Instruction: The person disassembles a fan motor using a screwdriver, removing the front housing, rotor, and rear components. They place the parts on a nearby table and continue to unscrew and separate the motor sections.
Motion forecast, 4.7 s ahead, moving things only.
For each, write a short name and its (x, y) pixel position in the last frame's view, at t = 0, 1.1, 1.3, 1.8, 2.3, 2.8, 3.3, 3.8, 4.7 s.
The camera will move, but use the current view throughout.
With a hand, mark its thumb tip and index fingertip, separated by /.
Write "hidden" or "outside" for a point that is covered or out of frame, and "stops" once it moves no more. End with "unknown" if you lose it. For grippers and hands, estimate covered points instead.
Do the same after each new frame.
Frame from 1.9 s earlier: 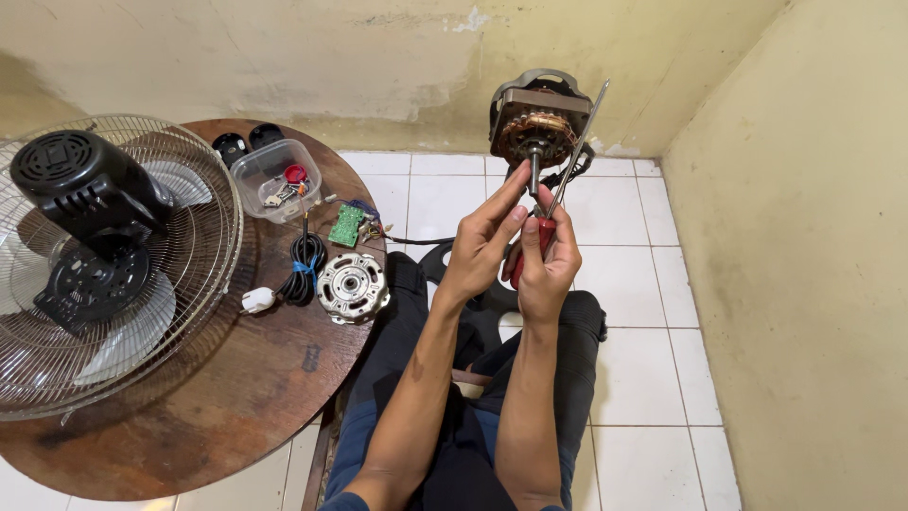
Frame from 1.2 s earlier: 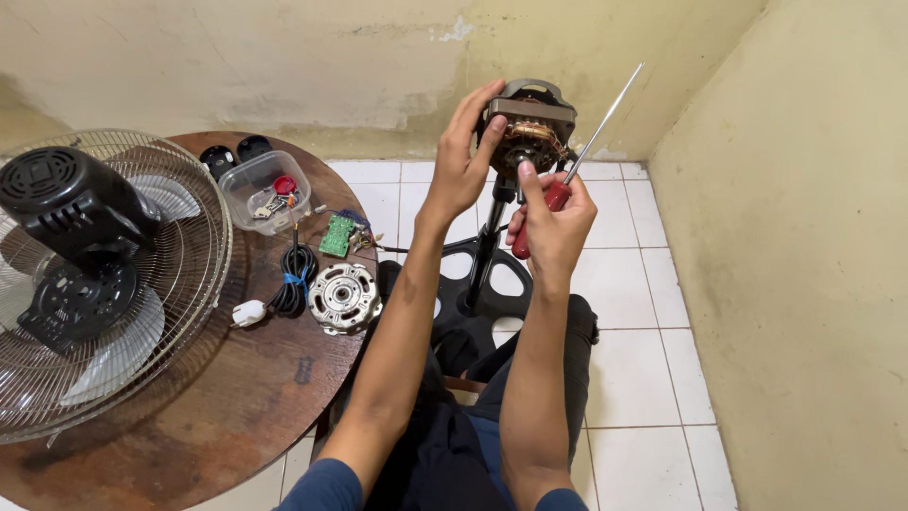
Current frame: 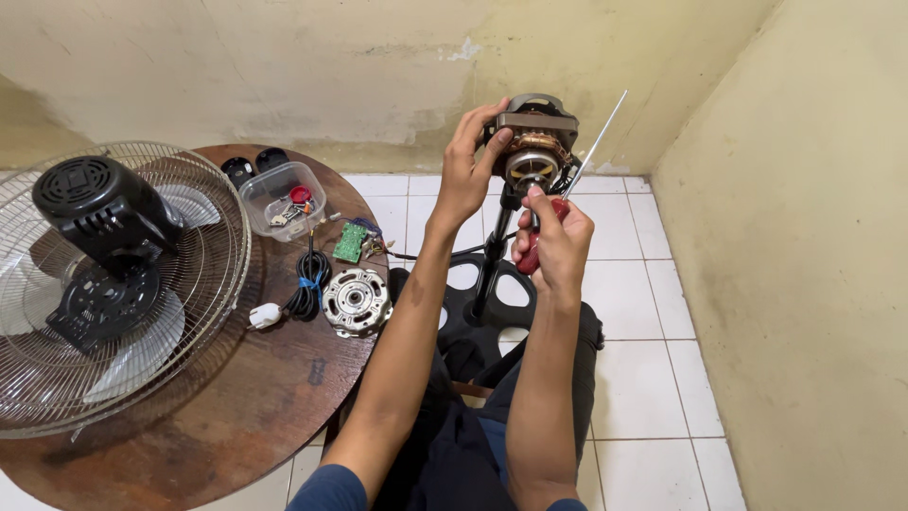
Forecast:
red-handled screwdriver: (567, 192) (587, 265) (564, 268) (536, 256) (538, 248) (565, 261) (522, 252) (527, 248) (466, 263)
metal rotor with shaft: (532, 169) (526, 255) (502, 270) (473, 264) (449, 254) (464, 264) (449, 268) (453, 271) (390, 287)
left hand: (507, 131)/(505, 103) (483, 240)/(493, 214) (473, 249)/(483, 238) (440, 240)/(446, 236) (412, 237)/(419, 229) (425, 251)/(432, 250) (416, 248)/(419, 243) (418, 260)/(421, 250) (354, 280)/(360, 271)
right hand: (534, 188)/(529, 205) (558, 288)/(552, 299) (537, 296)/(538, 309) (512, 272)/(515, 292) (502, 271)/(505, 260) (513, 264)/(527, 276) (463, 291)/(485, 268) (470, 288)/(494, 270) (408, 300)/(435, 286)

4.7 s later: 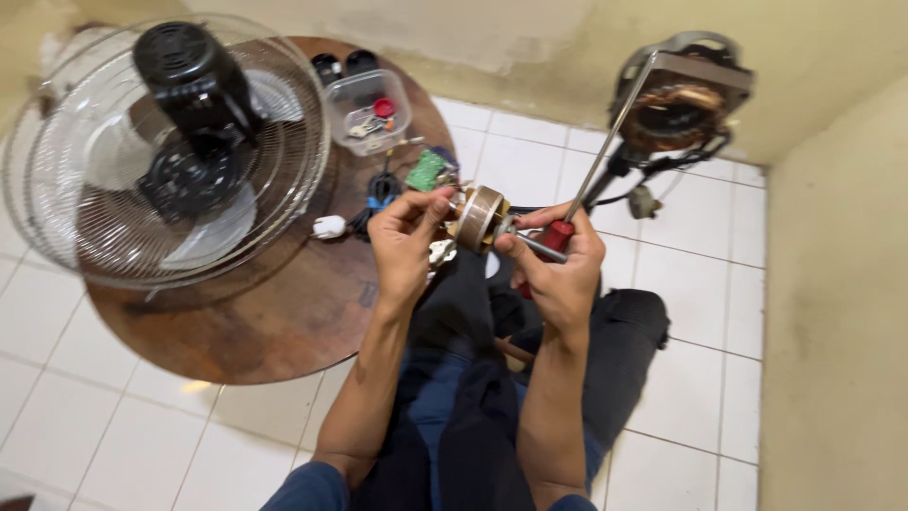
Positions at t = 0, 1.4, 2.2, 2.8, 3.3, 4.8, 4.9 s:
red-handled screwdriver: (573, 209) (422, 201) (378, 238) (383, 227) (423, 214) (527, 216) (519, 216)
metal rotor with shaft: (480, 217) (361, 242) (334, 252) (336, 252) (350, 259) (348, 245) (348, 245)
left hand: (441, 202)/(447, 194) (351, 247)/(342, 218) (324, 254)/(316, 228) (334, 256)/(324, 230) (361, 225)/(353, 196) (512, 178)/(521, 171) (487, 165)/(495, 159)
right hand: (500, 235)/(531, 227) (391, 226)/(401, 223) (372, 261)/(372, 259) (370, 253)/(377, 248) (408, 237)/(409, 226) (511, 244)/(508, 232) (518, 249)/(516, 231)

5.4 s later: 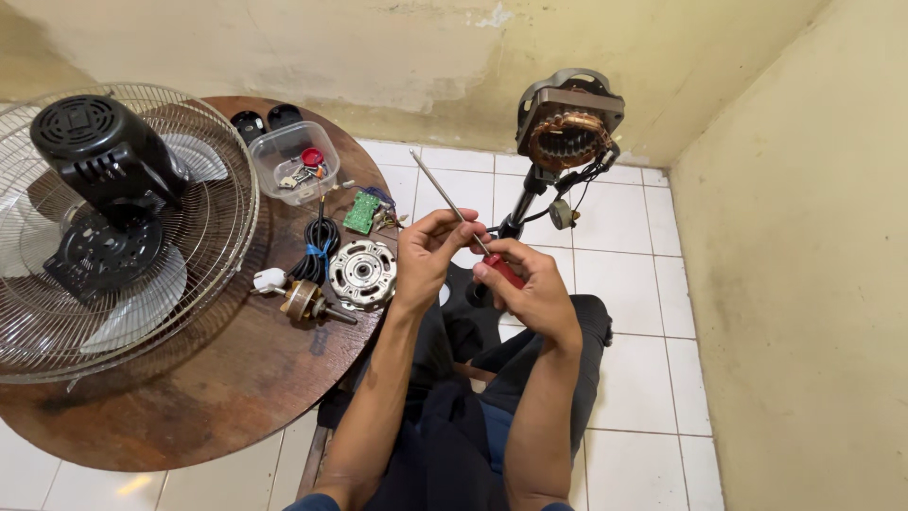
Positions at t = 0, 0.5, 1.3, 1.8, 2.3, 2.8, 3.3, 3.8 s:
red-handled screwdriver: (482, 247) (467, 252) (540, 235) (609, 233) (594, 229) (597, 236) (584, 224) (602, 206)
left hand: (466, 226)/(472, 216) (445, 220)/(446, 216) (478, 210)/(475, 195) (581, 157)/(517, 61) (559, 178)/(528, 144) (548, 184)/(541, 162) (540, 194)/(547, 172) (540, 195)/(547, 173)
right hand: (477, 271)/(476, 256) (461, 284)/(461, 267) (509, 235)/(512, 236) (581, 225)/(579, 232) (567, 226)/(565, 231) (566, 227)/(564, 230) (560, 221)/(571, 201) (583, 200)/(591, 178)

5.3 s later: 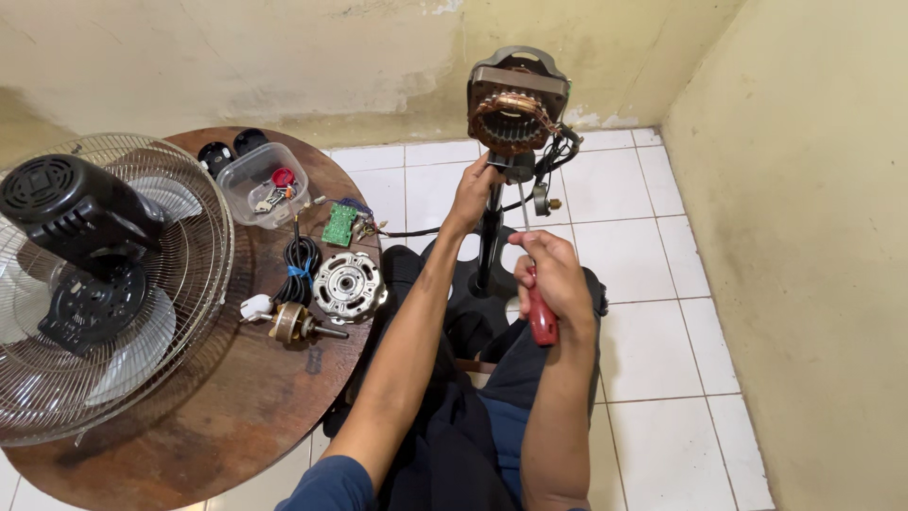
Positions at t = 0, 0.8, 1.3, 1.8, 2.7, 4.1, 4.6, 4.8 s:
red-handled screwdriver: (532, 260) (532, 258) (523, 260) (515, 260) (544, 256) (539, 256) (554, 254) (547, 258)
right hand: (528, 233)/(510, 244) (523, 230)/(508, 229) (515, 234)/(512, 227) (509, 238)/(513, 226) (545, 219)/(520, 199) (540, 216)/(518, 197) (554, 218)/(532, 198) (545, 222)/(526, 195)

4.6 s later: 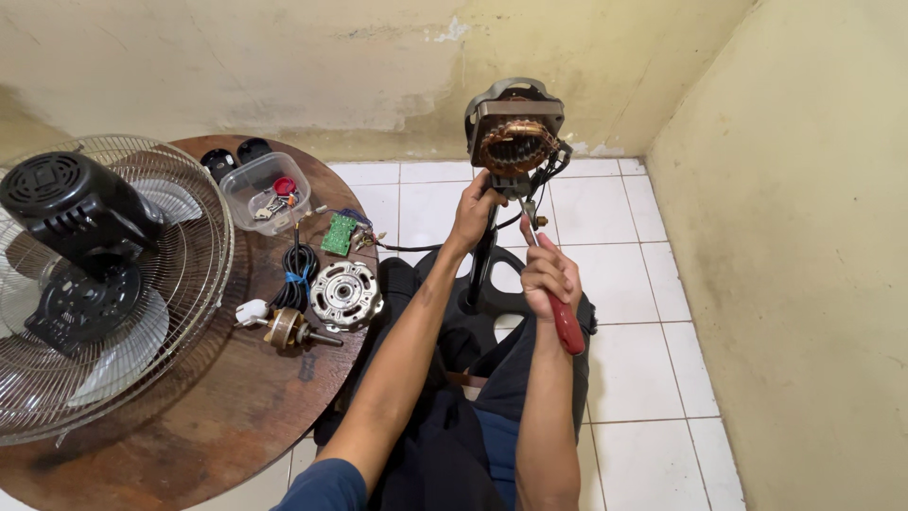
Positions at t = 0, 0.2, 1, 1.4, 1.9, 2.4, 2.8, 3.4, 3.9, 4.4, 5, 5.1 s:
red-handled screwdriver: (545, 271) (537, 275) (524, 275) (547, 271) (527, 276) (528, 282) (529, 288) (530, 282) (512, 288) (520, 292) (509, 282) (497, 270)
fan motor head with copper-wound stator: (515, 128) (512, 127) (509, 131) (509, 132) (508, 135) (503, 137) (505, 142) (510, 141) (507, 146) (516, 135) stops
left hand: (497, 193)/(504, 170) (502, 190)/(506, 173) (509, 180)/(504, 180) (508, 182)/(504, 181) (505, 183)/(502, 186) (502, 185)/(502, 187) (503, 187)/(505, 189) (506, 185)/(506, 189) (502, 191)/(504, 191) (510, 203)/(496, 175) (511, 290)/(513, 284) (497, 278)/(507, 276)
right hand: (545, 236)/(524, 217) (537, 240)/(520, 214) (518, 237)/(508, 224) (540, 234)/(524, 218) (527, 243)/(509, 216) (525, 236)/(507, 224) (519, 246)/(505, 238) (529, 236)/(513, 213) (517, 240)/(501, 228) (521, 238)/(506, 232) (539, 236)/(530, 227) (546, 227)/(543, 215)

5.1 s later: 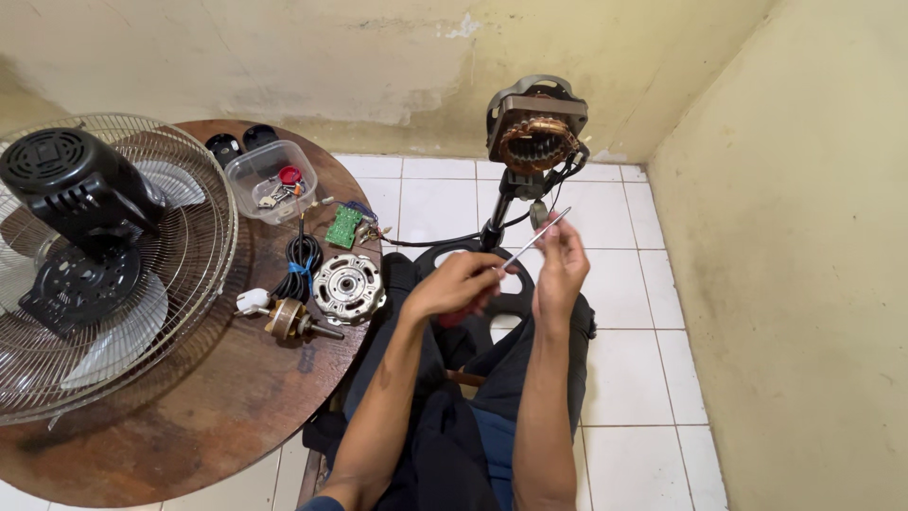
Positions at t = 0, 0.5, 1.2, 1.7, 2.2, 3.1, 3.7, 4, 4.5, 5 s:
red-handled screwdriver: (502, 267) (469, 258) (444, 253) (440, 244) (440, 247) (437, 239) stops
left hand: (502, 275)/(512, 274) (471, 259)/(482, 260) (447, 256)/(450, 250) (442, 250)/(444, 236) (443, 254)/(445, 241) (438, 244)/(444, 229) (438, 240)/(443, 229) (448, 244)/(444, 234) (448, 240)/(444, 232) (454, 238)/(448, 235)
right hand: (553, 226)/(550, 213) (544, 206)/(544, 168) (511, 197)/(539, 185) (520, 212)/(539, 188) stops

